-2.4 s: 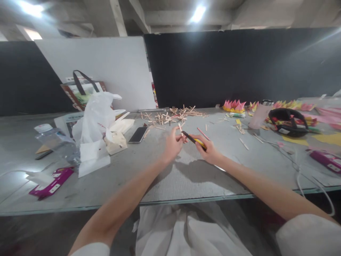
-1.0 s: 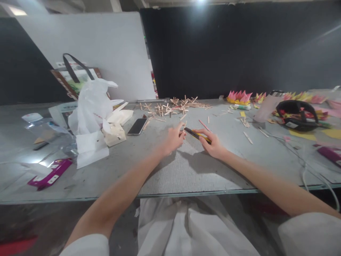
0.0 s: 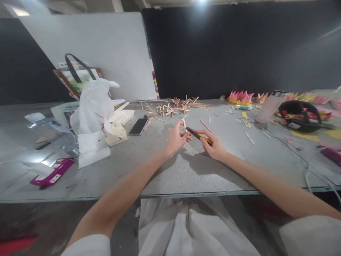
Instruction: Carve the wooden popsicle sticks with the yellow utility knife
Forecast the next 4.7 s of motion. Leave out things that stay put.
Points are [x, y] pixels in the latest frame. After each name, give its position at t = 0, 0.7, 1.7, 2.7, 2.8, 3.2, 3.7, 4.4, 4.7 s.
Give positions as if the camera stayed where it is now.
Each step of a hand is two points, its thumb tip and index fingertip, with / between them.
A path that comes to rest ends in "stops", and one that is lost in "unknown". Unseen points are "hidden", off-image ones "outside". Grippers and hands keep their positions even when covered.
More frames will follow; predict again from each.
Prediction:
yellow and black utility knife: [199, 136] [199, 136] [199, 135] [196, 132] [196, 132] [194, 132] [191, 133] [193, 135] [192, 135]
left hand: [190, 132]/[187, 127] [189, 133]/[188, 127] [190, 130]/[188, 123] [176, 137]/[187, 122] [176, 136]/[187, 122] [175, 134]/[185, 122] [176, 130]/[182, 123] [181, 132]/[186, 120] [183, 133]/[186, 124]
right hand: [200, 138]/[194, 133] [200, 139]/[194, 133] [200, 139]/[195, 131] [197, 134]/[191, 130] [197, 134]/[191, 130] [194, 135]/[190, 129] stops

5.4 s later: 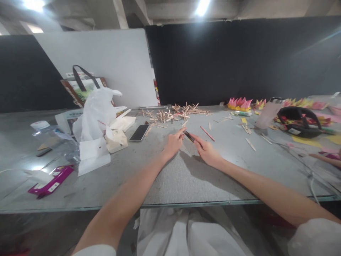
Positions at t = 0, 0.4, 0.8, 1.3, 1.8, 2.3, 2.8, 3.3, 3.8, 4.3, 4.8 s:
pink pencil: [207, 133] [206, 134] [218, 126] [226, 128] hidden hidden hidden hidden hidden hidden hidden
left hand: [183, 136]/[187, 129] [180, 137]/[185, 131] [181, 138]/[186, 131] [182, 139]/[186, 132] [184, 138]/[187, 131] [184, 138]/[178, 124] [185, 137]/[183, 128] stops
right hand: [195, 143]/[189, 136] [207, 135]/[209, 132] [219, 129]/[218, 131] [224, 128]/[223, 128] [191, 152]/[191, 142] [196, 145]/[189, 136] stops

